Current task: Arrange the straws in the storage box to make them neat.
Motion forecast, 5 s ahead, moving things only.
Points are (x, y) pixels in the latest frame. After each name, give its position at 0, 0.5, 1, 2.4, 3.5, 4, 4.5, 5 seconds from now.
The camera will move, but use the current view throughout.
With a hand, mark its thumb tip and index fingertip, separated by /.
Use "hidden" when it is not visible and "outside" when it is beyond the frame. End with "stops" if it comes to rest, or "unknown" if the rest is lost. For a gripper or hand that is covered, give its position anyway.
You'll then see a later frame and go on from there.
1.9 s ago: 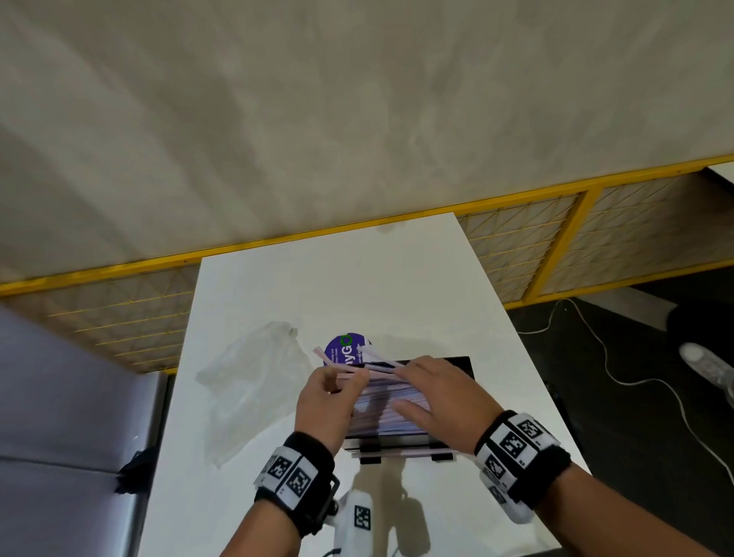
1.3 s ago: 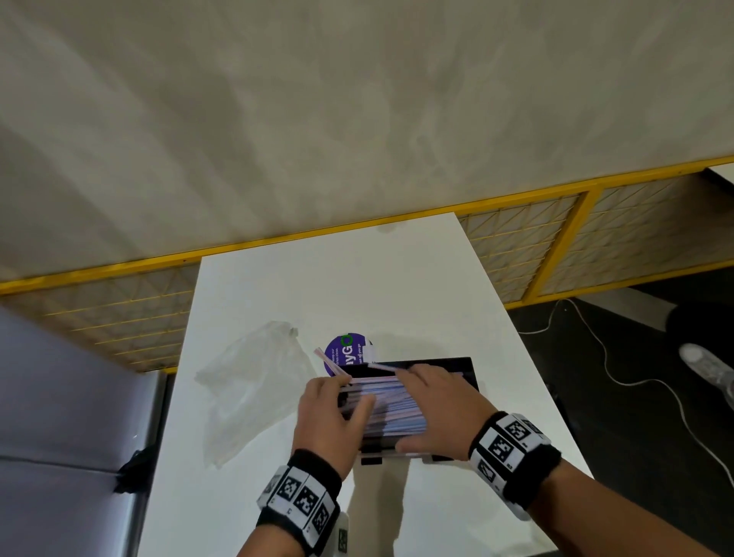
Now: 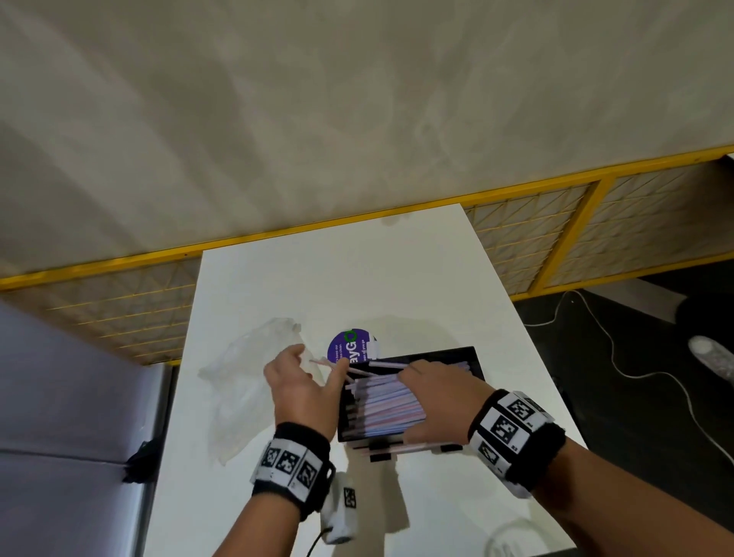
bunch of pink and blue straws: (392, 402) (402, 397) (403, 401) (403, 397) (415, 393) stops
single pink straw: (404, 448) (404, 448) (404, 448) (404, 448) (404, 448) (404, 448) (440, 439) (497, 413)
left hand: (344, 359)/(306, 346) (324, 351)/(324, 355) (341, 348)/(337, 351) (372, 380)/(373, 384) (422, 413)/(403, 384) (404, 423)/(410, 425) (404, 423)/(409, 420) (402, 422)/(404, 410)
right hand: (402, 430)/(400, 381) (406, 431)/(403, 395) (430, 390)/(433, 360) (412, 410)/(417, 368) (419, 431)/(410, 380) (434, 452)/(429, 463) (423, 441)/(422, 449) (486, 396)/(477, 404)

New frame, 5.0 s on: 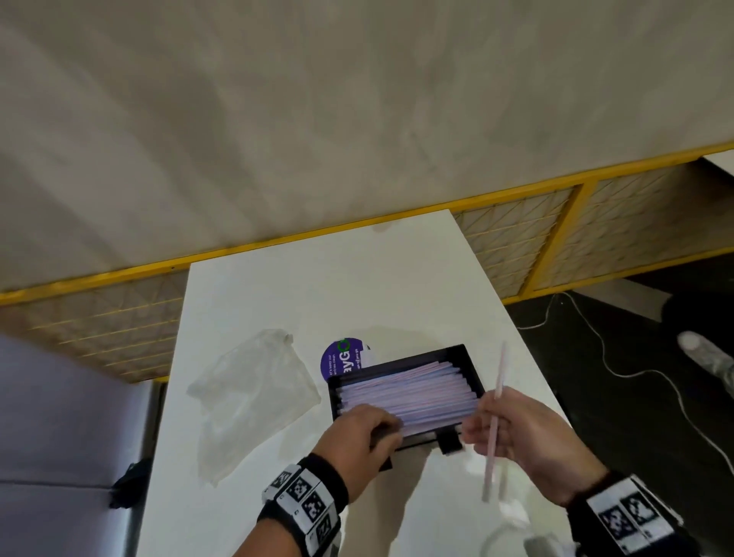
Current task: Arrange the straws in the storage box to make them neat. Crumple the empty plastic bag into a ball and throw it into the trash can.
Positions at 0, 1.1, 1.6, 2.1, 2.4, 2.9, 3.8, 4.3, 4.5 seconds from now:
translucent plastic bag: (250, 396) (250, 396) (250, 396) (250, 396) (250, 396) (250, 396) (250, 396) (253, 377) (261, 401)
bunch of pink and blue straws: (407, 397) (407, 395) (404, 405) (405, 401) (412, 397) (406, 396) (404, 398) (393, 410) (393, 410)
left hand: (398, 432)/(400, 419) (398, 415)/(393, 383) (378, 416)/(379, 390) (399, 437)/(397, 421) (415, 442)/(395, 379) (409, 428)/(397, 394) (397, 447)/(398, 431) (266, 407)/(244, 379) (266, 445)/(261, 439)
right hand: (482, 402)/(474, 410) (395, 409)/(400, 378) (418, 405)/(420, 392) (411, 411)/(433, 368) (406, 398)/(430, 372) (417, 391)/(434, 376) (405, 424)/(425, 396) (393, 534)/(387, 496) (387, 529)/(377, 488)

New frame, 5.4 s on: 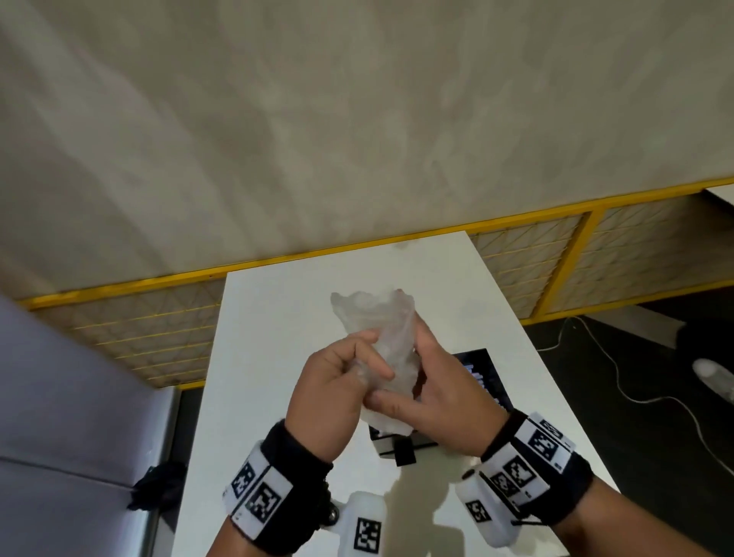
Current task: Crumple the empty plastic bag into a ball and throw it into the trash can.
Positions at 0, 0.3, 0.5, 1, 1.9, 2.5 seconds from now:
translucent plastic bag: (381, 342) (395, 335) (407, 327) (427, 290) (637, 368) (624, 431)
left hand: (378, 370)/(388, 382) (381, 357)/(394, 334) (424, 338)/(405, 333) (448, 306)/(430, 286) (616, 389)/(598, 371) (545, 499)/(554, 426)
right hand: (365, 391)/(394, 291) (405, 363)/(388, 325) (426, 350)/(421, 343) (404, 353)/(422, 270) (637, 373)/(619, 356) (612, 432)/(630, 436)

